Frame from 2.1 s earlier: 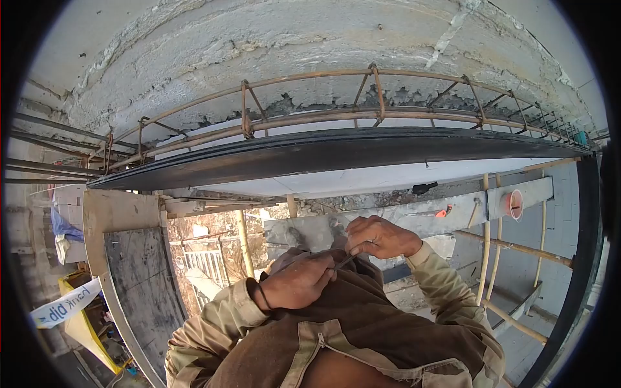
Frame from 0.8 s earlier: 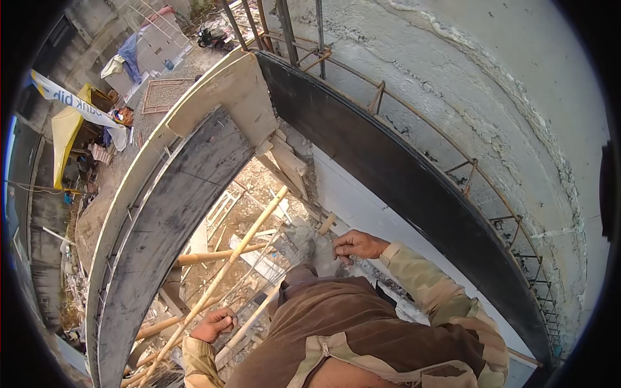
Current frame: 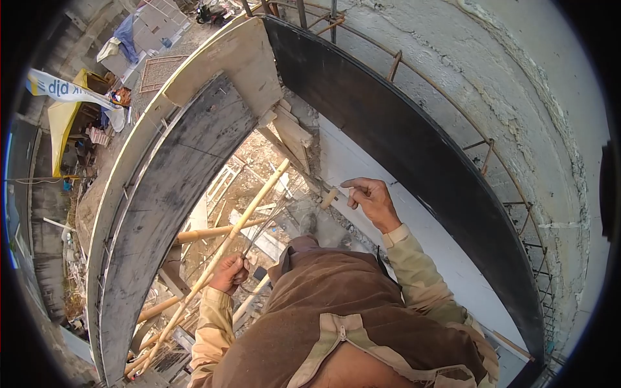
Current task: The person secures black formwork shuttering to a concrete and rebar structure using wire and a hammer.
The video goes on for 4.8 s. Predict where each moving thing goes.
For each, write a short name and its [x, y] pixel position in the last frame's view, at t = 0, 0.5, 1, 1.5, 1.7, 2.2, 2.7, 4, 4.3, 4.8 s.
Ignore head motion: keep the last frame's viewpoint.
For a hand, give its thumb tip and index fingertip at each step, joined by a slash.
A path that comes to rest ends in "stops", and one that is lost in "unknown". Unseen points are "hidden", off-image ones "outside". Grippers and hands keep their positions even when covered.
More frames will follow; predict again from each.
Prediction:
bundle of thin tie wires: [248, 248] [232, 262] [215, 283] [230, 258] [267, 214] [299, 166] [304, 141] stops
left hand: [239, 258]/[244, 266] [228, 270]/[227, 278] [221, 290]/[221, 298] [241, 253]/[247, 257] [285, 224]/[295, 219] [316, 157]/[324, 159] [329, 132]/[328, 138] [332, 134]/[324, 142] [324, 134]/[319, 142] [326, 136]/[318, 143]
right hand: [352, 188]/[346, 192] [361, 210]/[350, 208] [420, 260]/[412, 260] [450, 287]/[449, 288] [384, 235]/[382, 231] [357, 149]/[357, 144] [340, 151]/[342, 157] [328, 122]/[317, 132] [347, 140]/[334, 145] [347, 134]/[341, 143]

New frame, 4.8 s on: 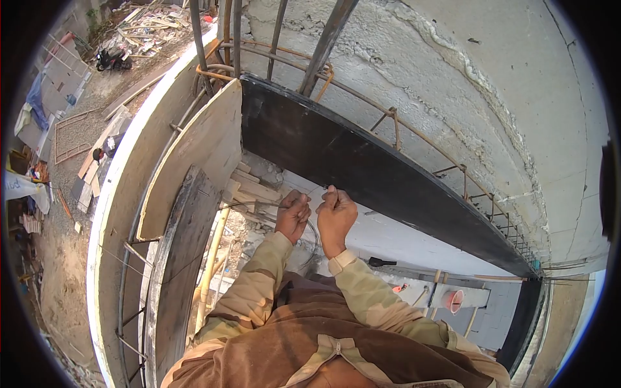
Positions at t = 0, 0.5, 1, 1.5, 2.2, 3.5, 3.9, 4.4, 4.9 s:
bundle of thin tie wires: [279, 206] [278, 210] [300, 224] [302, 236] [359, 258] [445, 284] [442, 274] [422, 258] [425, 240]
left hand: [305, 195]/[299, 204] [304, 198]/[301, 205] [334, 219]/[328, 222] [325, 231]/[322, 220] [357, 240]/[372, 243] [444, 290]/[437, 294] [439, 289]/[432, 292] [419, 277]/[416, 274] [422, 247]/[419, 249]
right hand: [331, 190]/[325, 198] [325, 184]/[320, 196] [328, 197]/[334, 202] [321, 216]/[320, 217] [378, 268]/[370, 265] [469, 293]/[470, 287] [476, 288]/[477, 284] [467, 257]/[470, 256] [463, 252]/[461, 254]

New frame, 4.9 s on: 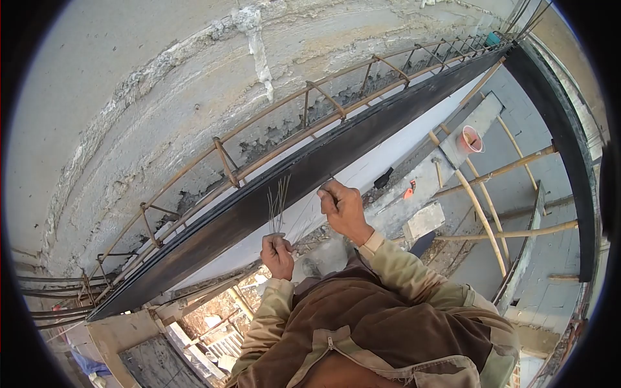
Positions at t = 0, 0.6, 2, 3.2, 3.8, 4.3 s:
bundle of thin tie wires: [277, 223] [281, 226] [309, 231] [266, 266] [252, 311] [332, 284]
left hand: [278, 236]/[281, 237] [271, 232]/[271, 233] [302, 249]/[300, 250] [264, 263]/[271, 261] [254, 307]/[254, 310] [332, 288]/[330, 288]
right hand: [322, 191]/[324, 195] [340, 172]/[343, 174] [332, 178]/[328, 185] [317, 248]/[310, 250] [371, 245]/[371, 239] [372, 250]/[379, 234]

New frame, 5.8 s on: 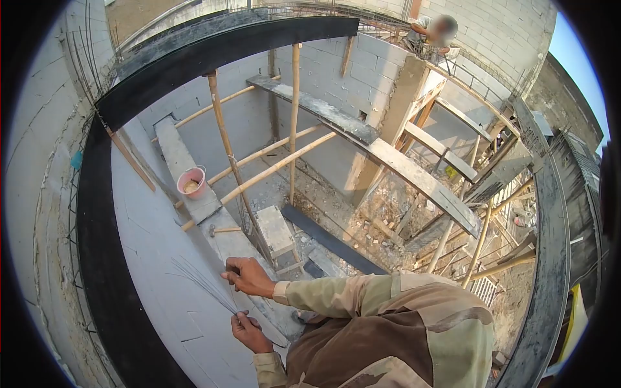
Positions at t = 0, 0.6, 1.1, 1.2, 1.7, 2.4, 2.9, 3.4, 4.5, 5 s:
bundle of thin tie wires: [225, 303] [231, 314] [230, 325] [232, 324] [221, 324] [180, 300] [172, 317] [183, 364] [182, 360] [181, 358]
left hand: [238, 312]/[249, 316] [241, 320]/[236, 312] [243, 325]/[251, 329] [244, 326]/[252, 330] [238, 329]/[242, 331] [198, 302]/[202, 306] [185, 321]/[189, 322] [193, 359]/[195, 363] [190, 368]/[190, 368] [192, 367]/[190, 366]
right hand: [224, 275]/[230, 276] [233, 283]/[234, 290] [237, 293]/[241, 301] [238, 286]/[242, 295] [222, 282]/[215, 252] [192, 242]/[198, 239] [188, 261]/[183, 264] [131, 303]/[132, 300] stops

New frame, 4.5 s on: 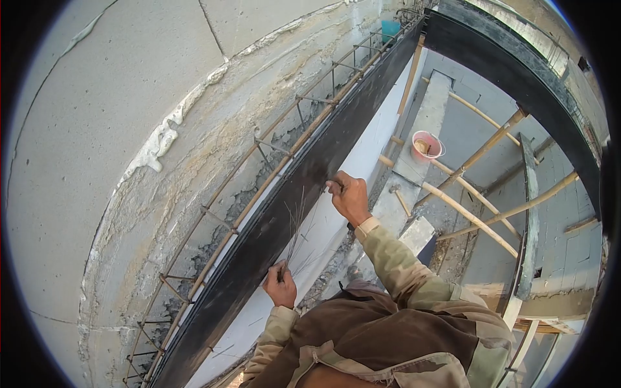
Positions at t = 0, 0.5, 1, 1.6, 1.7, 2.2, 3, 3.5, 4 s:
bundle of thin tie wires: [288, 254] [290, 251] [295, 250] [306, 253] [308, 256] [337, 258] [339, 272] [341, 279] [431, 210]
left hand: [284, 266]/[283, 265] [286, 266]/[285, 264] [292, 268]/[291, 266] [305, 271]/[306, 269] [308, 273]/[309, 269] [333, 276]/[336, 271] [344, 307]/[344, 303] [357, 291]/[358, 290] [433, 217]/[434, 217]
right hand: [332, 181]/[334, 185] [330, 184]/[336, 186] [334, 185]/[335, 187] [333, 185]/[335, 188] [331, 182]/[334, 186] [326, 238]/[324, 243] [407, 214]/[405, 216] [416, 251]/[416, 248] [443, 222]/[442, 220]

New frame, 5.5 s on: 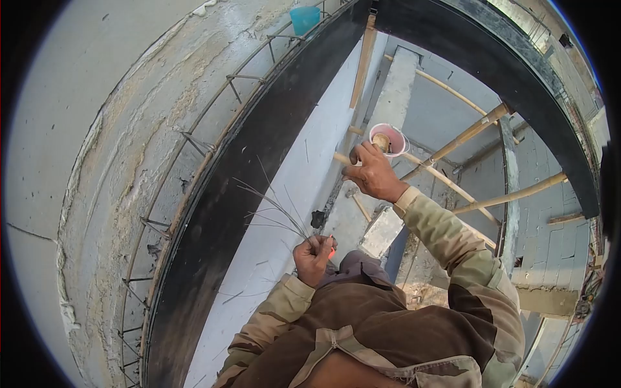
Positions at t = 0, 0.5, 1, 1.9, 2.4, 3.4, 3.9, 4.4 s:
bundle of thin tie wires: [303, 233] [293, 185] [276, 186] [282, 188] [283, 186] [322, 181] [315, 183] [272, 217]
left hand: [329, 239]/[324, 252] [301, 194]/[307, 195] [283, 192]/[286, 193] [288, 194]/[292, 194] [292, 194]/[297, 195] [321, 205]/[326, 192] [322, 207]/[322, 192] [285, 218]/[290, 219]
right hand: [348, 175]/[348, 168] [323, 98]/[324, 98] [322, 93]/[324, 94] [320, 101]/[323, 101] [319, 108]/[321, 107] [318, 113]/[315, 120] [306, 153]/[303, 157] [324, 185]/[321, 192]

